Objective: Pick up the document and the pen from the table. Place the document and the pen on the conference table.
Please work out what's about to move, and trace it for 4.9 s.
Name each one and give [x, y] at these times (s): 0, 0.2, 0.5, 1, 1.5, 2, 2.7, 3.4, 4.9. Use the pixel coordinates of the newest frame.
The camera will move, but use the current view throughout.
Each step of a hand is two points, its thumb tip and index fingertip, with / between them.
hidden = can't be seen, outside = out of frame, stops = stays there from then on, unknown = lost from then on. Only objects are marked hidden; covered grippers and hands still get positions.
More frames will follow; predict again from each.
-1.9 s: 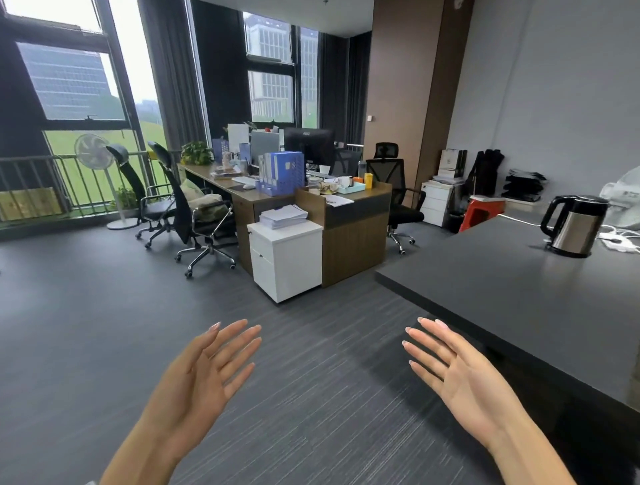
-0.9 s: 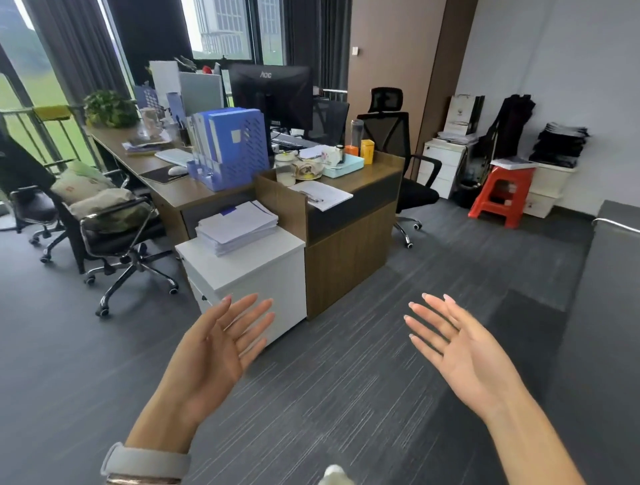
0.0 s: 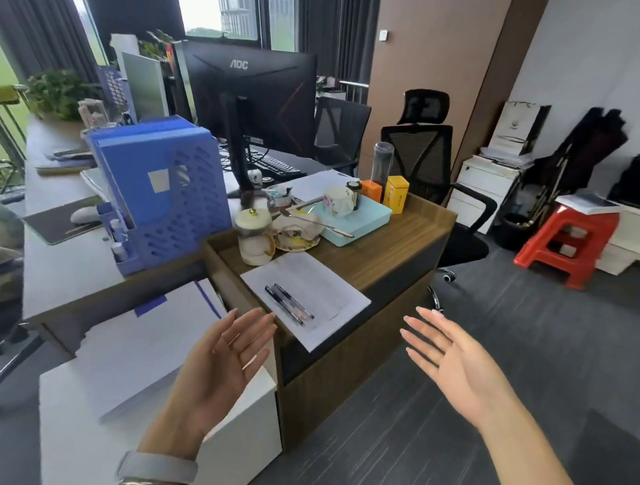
sheet with printed tables: [306, 297] [306, 297] [306, 297] [306, 297] [306, 297] [306, 297] [315, 293] [366, 275] hidden
bunch of pens: [289, 303] [289, 303] [289, 303] [289, 303] [289, 303] [282, 293] [279, 289] [311, 247] hidden
left hand: [242, 319]/[267, 307] [260, 251]/[274, 258] [261, 246]/[271, 250] [281, 270]/[282, 274] [287, 280]/[276, 285] [300, 293]/[268, 297] [290, 294]/[284, 295] [332, 258]/[326, 252] unknown
right hand: [434, 316]/[414, 306] [402, 254]/[389, 253] [363, 232]/[355, 235] [340, 234]/[333, 245] [339, 262]/[338, 268] [344, 282]/[345, 287] [326, 272]/[320, 271] [400, 270]/[396, 262] unknown

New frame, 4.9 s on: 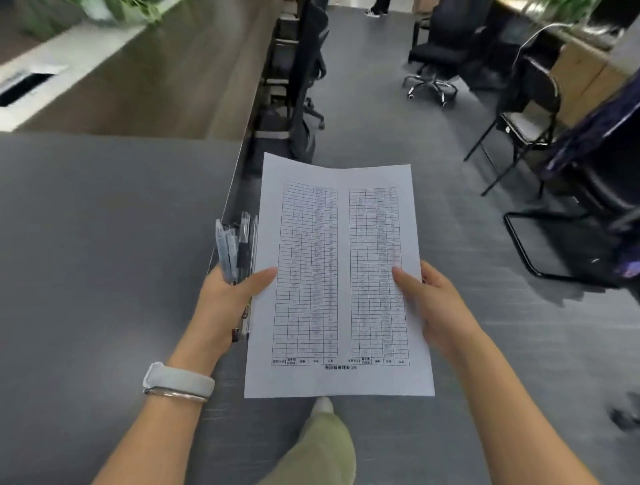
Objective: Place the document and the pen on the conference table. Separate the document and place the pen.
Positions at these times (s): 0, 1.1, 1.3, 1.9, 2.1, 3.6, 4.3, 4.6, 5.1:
sheet with printed tables: [339, 280] [299, 74] [272, 69] [217, 72] [210, 75] [213, 69] [213, 32] stops
stack of printed papers: hidden hidden hidden hidden hidden [201, 93] [188, 105] stops
bunch of pens: [236, 258] [247, 103] [226, 101] [190, 114] [185, 114] [191, 90] [183, 99] [181, 100] [185, 122]
left hand: [276, 272]/[268, 254] [268, 96]/[257, 98] [245, 92]/[234, 94] [203, 104]/[193, 110] [195, 107]/[190, 112] [195, 87]/[189, 89] [193, 92]/[181, 107] [189, 98]/[185, 105] [197, 115]/[179, 128]
right hand: [393, 269]/[386, 260] [310, 77]/[305, 78] [280, 71]/[276, 74] [218, 78]/[215, 84] [208, 84]/[205, 89] [213, 57]/[213, 62] [210, 49]/[204, 55] [218, 53]/[211, 48] [205, 70]/[204, 84]

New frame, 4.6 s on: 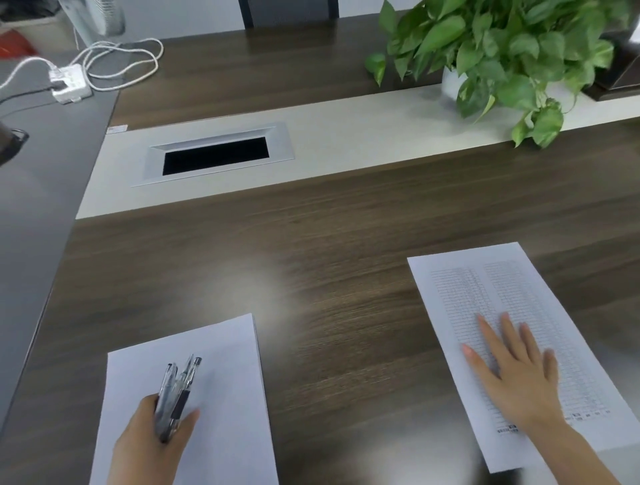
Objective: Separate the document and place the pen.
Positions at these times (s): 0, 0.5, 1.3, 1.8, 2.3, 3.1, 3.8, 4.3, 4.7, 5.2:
sheet with printed tables: [515, 345] [498, 359] [498, 359] [526, 347] [524, 337] [525, 337] [518, 330] stops
blank white sheet: [188, 405] [188, 405] [275, 415] [361, 362] [385, 368] [383, 366] [400, 354] stops
bunch of pens: [176, 398] [108, 447] [210, 431] [364, 398] [393, 407] [400, 413] [237, 442] [109, 466] [66, 481] outside
clear pen with greenish end: hidden hidden hidden hidden hidden hidden [270, 476] [330, 354] [332, 363] [335, 366]
left hand: [205, 403]/[181, 405] [143, 459]/[108, 430] [216, 448]/[199, 404] [373, 414]/[352, 356] [399, 429]/[373, 374] [410, 430]/[384, 377] [275, 459]/[278, 452] [154, 467]/[149, 475] [121, 475]/[118, 483] outside
right hand: [470, 350]/[488, 313] [257, 434]/[290, 399] [345, 385]/[336, 399] [464, 349]/[483, 321] [474, 343]/[485, 314] [464, 346]/[482, 320] [256, 448]/[251, 459] [332, 360]/[334, 366] [327, 365]/[339, 362] [327, 370]/[337, 367]

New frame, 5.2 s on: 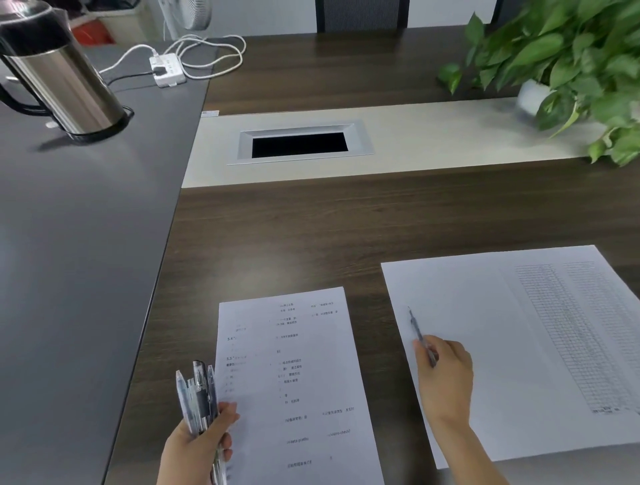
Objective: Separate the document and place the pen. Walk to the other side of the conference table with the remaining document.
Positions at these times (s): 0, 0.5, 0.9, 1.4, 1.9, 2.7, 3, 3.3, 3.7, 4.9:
sheet with sparse text: [298, 390] [292, 399] [280, 431] outside outside hidden hidden hidden outside outside
stack of printed papers: [298, 395] [293, 402] [281, 434] outside outside hidden hidden hidden outside outside
bunch of pens: [198, 400] [207, 389] [219, 401] outside outside hidden hidden outside outside outside
clear pen with greenish end: [423, 339] [427, 352] [427, 352] [427, 352] [427, 352] hidden hidden hidden hidden hidden
left hand: [236, 409]/[236, 417] [233, 402]/[216, 411] [222, 418]/[206, 431] outside outside unknown
right hand: [415, 341]/[421, 341] [343, 389]/[371, 366] [335, 418]/[367, 394] outside outside unknown

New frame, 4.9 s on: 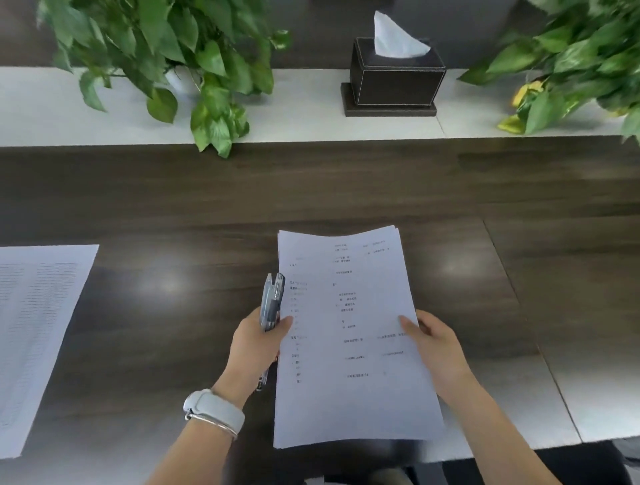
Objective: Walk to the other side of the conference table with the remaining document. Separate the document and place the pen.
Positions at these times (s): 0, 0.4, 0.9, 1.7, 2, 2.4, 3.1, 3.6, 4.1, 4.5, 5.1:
sheet with sparse text: [350, 335] [365, 321] [367, 325] [513, 288] [567, 291] [587, 288] [586, 289] [586, 289] [586, 289] [588, 288] [590, 285]
blank white sheet: hidden hidden hidden [369, 299] [369, 299] [369, 299] [369, 299] [347, 318] [448, 292] [469, 291] [480, 295]
stack of printed papers: [352, 337] [363, 325] [364, 330] [352, 314] stops
bunch of pens: [271, 304] [286, 299] [286, 308] [474, 320] [547, 313] [563, 312] [336, 294] [288, 320] [442, 312] [485, 320] [504, 327]
left hand: [287, 317]/[286, 322] [301, 313]/[300, 318] [304, 320]/[303, 321] [474, 322]/[461, 284] [543, 321]/[524, 278] [556, 322]/[537, 279] [351, 304]/[325, 286] [305, 329]/[270, 305] [447, 316]/[431, 272] [492, 335]/[472, 284] [512, 342]/[487, 290]
right hand: [402, 316]/[394, 315] [411, 302]/[404, 301] [417, 307]/[418, 307] [568, 278]/[562, 281] [601, 276]/[618, 267] [577, 284]/[585, 272] [407, 302]/[424, 297] [394, 306]/[402, 325] [490, 279]/[492, 290] [543, 286]/[558, 272] [554, 287]/[564, 272]

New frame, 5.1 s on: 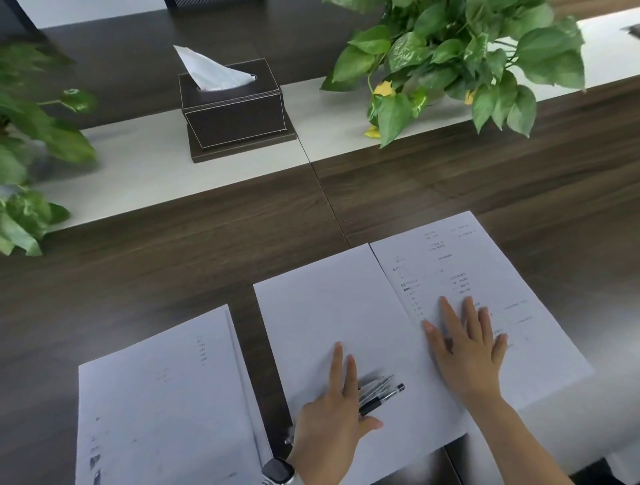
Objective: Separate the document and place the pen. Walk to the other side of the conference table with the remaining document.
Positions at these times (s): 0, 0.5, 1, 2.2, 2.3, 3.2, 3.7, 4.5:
stack of printed papers: [168, 405] [168, 405] [168, 405] [168, 405] [192, 455] outside outside hidden
bunch of pens: [378, 395] [361, 387] [254, 417] outside outside outside outside hidden
black capped pen: hidden hidden [283, 444] [295, 360] [306, 380] stops
left hand: [386, 415]/[359, 347] [377, 396]/[352, 367] [289, 406]/[306, 404] outside outside outside outside unknown
right hand: [430, 325]/[446, 295] [411, 339]/[415, 325] [273, 423]/[269, 428] [260, 414]/[271, 386] [237, 437]/[264, 394] outside outside unknown

